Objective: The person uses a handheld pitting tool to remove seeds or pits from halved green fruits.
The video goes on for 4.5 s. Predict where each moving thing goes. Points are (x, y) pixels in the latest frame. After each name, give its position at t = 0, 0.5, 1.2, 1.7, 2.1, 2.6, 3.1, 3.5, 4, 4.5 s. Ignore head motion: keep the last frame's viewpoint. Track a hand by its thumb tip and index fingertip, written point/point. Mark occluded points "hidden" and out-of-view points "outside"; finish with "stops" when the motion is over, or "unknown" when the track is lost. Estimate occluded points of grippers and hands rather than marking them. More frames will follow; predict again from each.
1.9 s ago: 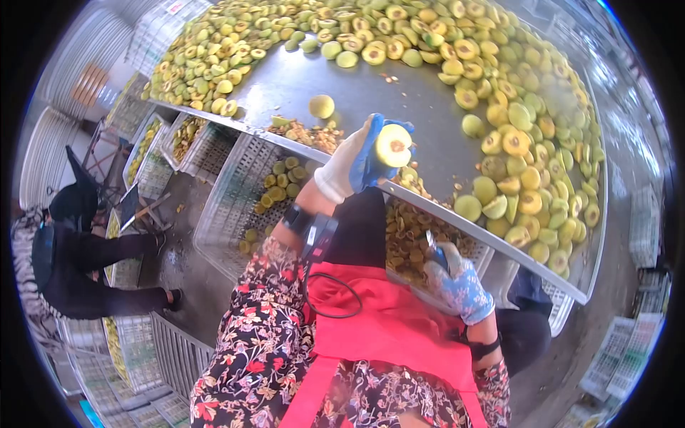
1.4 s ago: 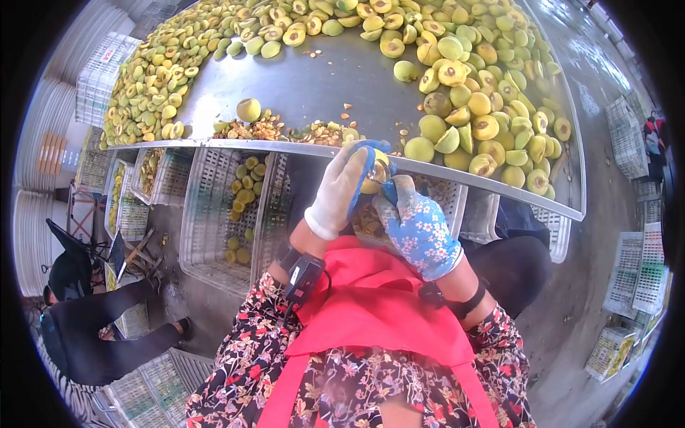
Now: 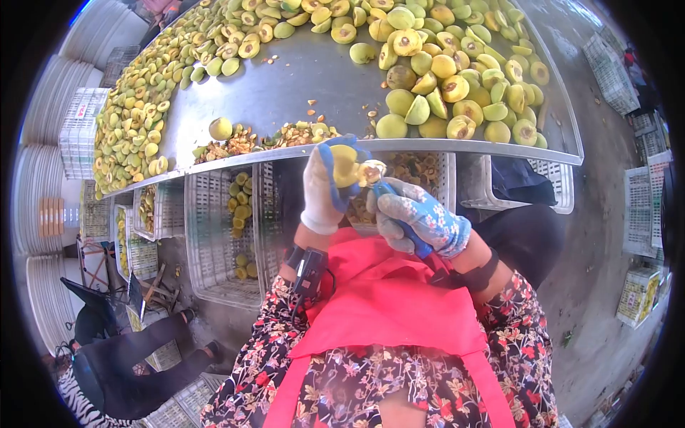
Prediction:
blue-handled pitting tool: (387, 195) (395, 203) (416, 202) (409, 181) (422, 179) (427, 180) (382, 189) (386, 190) (383, 194) (381, 196)
green fruit half: (400, 102) (400, 102) (365, 96) (293, 171) hidden hidden hidden hidden hidden hidden
green fruit half: (391, 127) (391, 127) (391, 127) (391, 127) (392, 126) (363, 125) (357, 168) (365, 166) (368, 171) (370, 175)
left hand: (317, 147)/(346, 138) (252, 150)/(231, 133) (359, 78)/(377, 81) (272, 157)/(290, 153) (397, 135)/(385, 111) (351, 103)/(378, 108) (334, 149)/(370, 146) (356, 165)/(363, 146) (357, 171)/(370, 149) (348, 163)/(373, 153)
right hand: (379, 200)/(374, 211) (394, 216)/(399, 201) (413, 211)/(417, 196) (399, 197)/(408, 192) (411, 192)/(419, 186) (415, 195)/(423, 192) (371, 205)/(387, 187) (375, 206)/(391, 190) (368, 209)/(383, 196) (369, 208)/(382, 194)

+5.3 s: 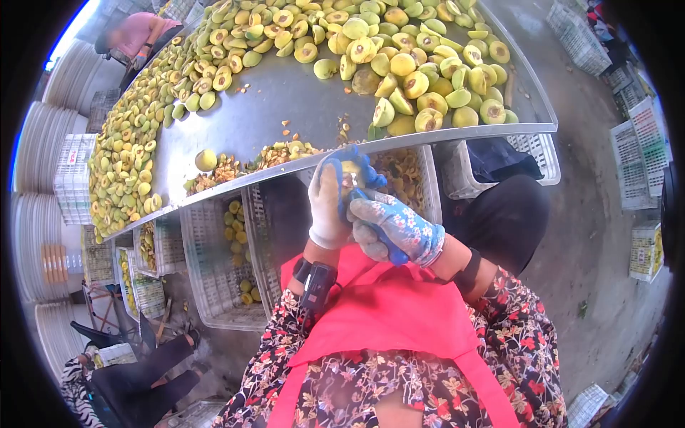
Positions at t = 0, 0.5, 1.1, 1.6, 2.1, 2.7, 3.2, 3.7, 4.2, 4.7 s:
blue-handled pitting tool: (362, 199) (375, 196) (417, 171) (385, 166) (370, 195) (365, 187) (374, 193) (372, 195) (372, 202) (360, 193)
green fruit half: (351, 174) (252, 193) hidden hidden hidden hidden hidden hidden hidden hidden
green fruit half: (383, 112) (383, 112) (375, 107) (360, 177) (355, 183) (356, 172) (363, 174) (362, 179) (363, 180) (352, 173)
left hand: (325, 161)/(353, 150) (253, 193)/(228, 179) (383, 124)/(374, 100) (362, 174)/(366, 152) (345, 169)/(362, 164) (326, 155)/(350, 148) (339, 155)/(363, 150) (331, 158)/(365, 153) (346, 161)/(366, 159) (321, 154)/(354, 155)
right hand: (355, 202)/(349, 217) (369, 210)/(368, 202) (408, 182)/(407, 179) (374, 178)/(381, 153) (361, 209)/(374, 193) (357, 206)/(370, 189) (364, 208)/(374, 184) (364, 209)/(375, 193) (361, 211)/(358, 218) (354, 204)/(353, 215)

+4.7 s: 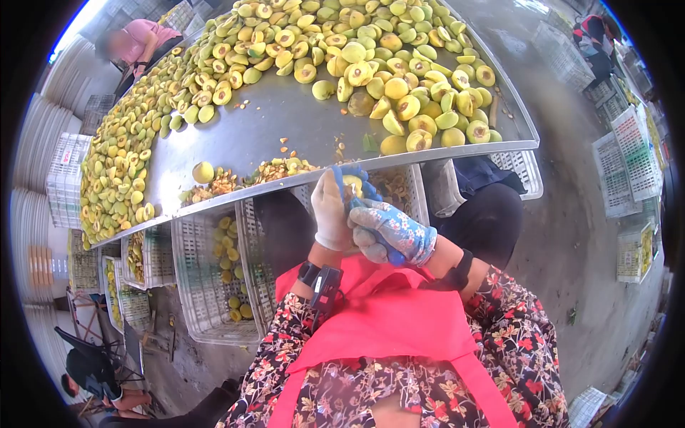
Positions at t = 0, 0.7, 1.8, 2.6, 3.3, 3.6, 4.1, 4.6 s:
blue-handled pitting tool: (360, 204) (376, 220) (374, 164) (358, 209) (359, 211) (356, 209) (378, 220) (394, 191)
orange-yellow fruit half: hidden hidden (349, 174) (349, 192) (353, 192) (347, 187) hidden hidden
brownish-green fruit half: (362, 104) (362, 104) (362, 104) (362, 104) (362, 104) (362, 104) (362, 104) (353, 116)
left hand: (323, 168)/(352, 170) (288, 106)/(276, 95) (354, 173)/(344, 154) (324, 167)/(349, 176) (330, 165)/(354, 176) (316, 160)/(347, 169) (237, 181)/(218, 175) (351, 114)/(349, 108)
right hand: (354, 214)/(352, 225) (374, 232)/(371, 218) (363, 180)/(367, 164) (349, 223)/(350, 219) (350, 220)/(351, 225) (350, 220)/(348, 220) (376, 227)/(381, 214) (388, 204)/(389, 199)

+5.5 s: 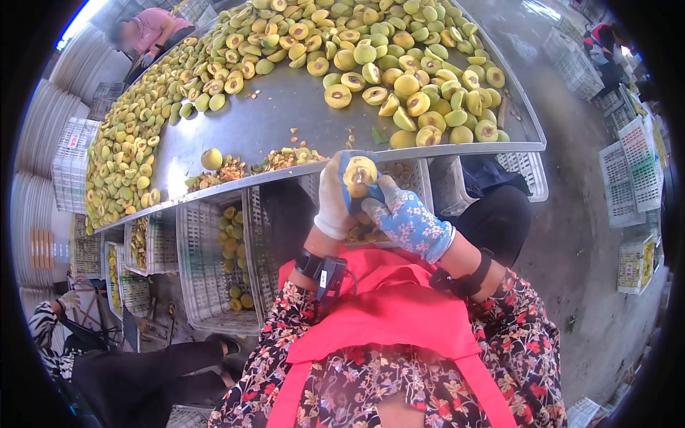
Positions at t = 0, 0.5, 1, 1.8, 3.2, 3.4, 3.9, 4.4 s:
blue-handled pitting tool: (375, 192) (368, 197) (376, 215) (379, 201) outside outside outside outside
brownish-green fruit half: (360, 174) (360, 177) (359, 176) (295, 178) hidden hidden hidden hidden
heap of green fruit halves: hidden hidden hidden hidden (364, 9) (364, 9) (364, 9) (274, 32)
left hand: (371, 181)/(367, 162) (339, 163)/(357, 158) (339, 161)/(362, 159) (271, 165)/(284, 160) (164, 129)/(160, 122) (179, 97)/(175, 93) (219, 40)/(218, 31) (253, 37)/(256, 12)
right hand: (366, 204)/(374, 191) (359, 208)/(362, 201) (361, 196)/(359, 214) (376, 215)/(381, 204) outside outside (384, 1)/outside outside

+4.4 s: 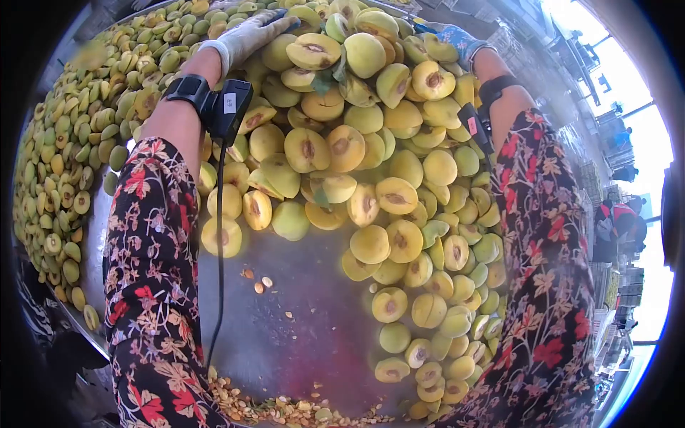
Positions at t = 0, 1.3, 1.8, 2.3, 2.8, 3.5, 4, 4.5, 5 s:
blue-handled pitting tool: (426, 29) (512, 220) (495, 306) (497, 412) outside outside outside (455, 414) (434, 382)
yellow-green fruit half: hidden hidden (492, 302) (470, 424) outside outside (459, 425) hidden hidden
yellow-green fruit half: hidden hidden hidden hidden (386, 361) (386, 361) (386, 361) (386, 361) (386, 343)
heap of green fruit halves: (342, 91) (447, 298) (465, 327) (441, 293) stops
left hand: (272, 65)/(293, 13) (437, 238)/(458, 207) (501, 319)/(490, 277) outside/(471, 412) unknown
right hand: (417, 39)/(414, 31) (487, 233)/(481, 209) (499, 305)/(506, 285) (488, 425)/(498, 405) outside outside outside (456, 425)/(445, 417) (433, 393)/(431, 380)

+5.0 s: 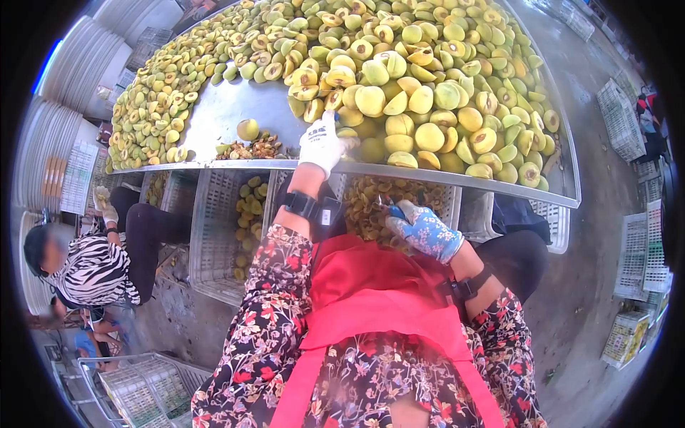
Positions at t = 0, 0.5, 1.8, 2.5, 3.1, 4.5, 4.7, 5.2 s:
blue-handled pitting tool: (395, 212) (383, 199) (385, 225) (409, 199) (395, 199) (436, 230) (424, 241) (400, 231)
yellow-green fruit half: (347, 138) (374, 178) (314, 179) hidden hidden hidden hidden hidden
yellow fruit half: hidden hidden hidden (365, 111) (387, 179) (421, 187) (395, 199) hidden
left hand: (355, 137)/(333, 117) (360, 158)/(378, 151) (294, 162)/(308, 157) (370, 116)/(369, 96) (378, 166)/(387, 157) (429, 177)/(429, 169) (380, 175)/(392, 170) (397, 147)/(391, 119)
right hand: (391, 222)/(396, 215) (373, 211)/(385, 195) (381, 228)/(373, 239) (400, 212)/(405, 208) (388, 207)/(398, 199) (425, 210)/(421, 231) (415, 225)/(408, 242) (396, 242)/(400, 235)

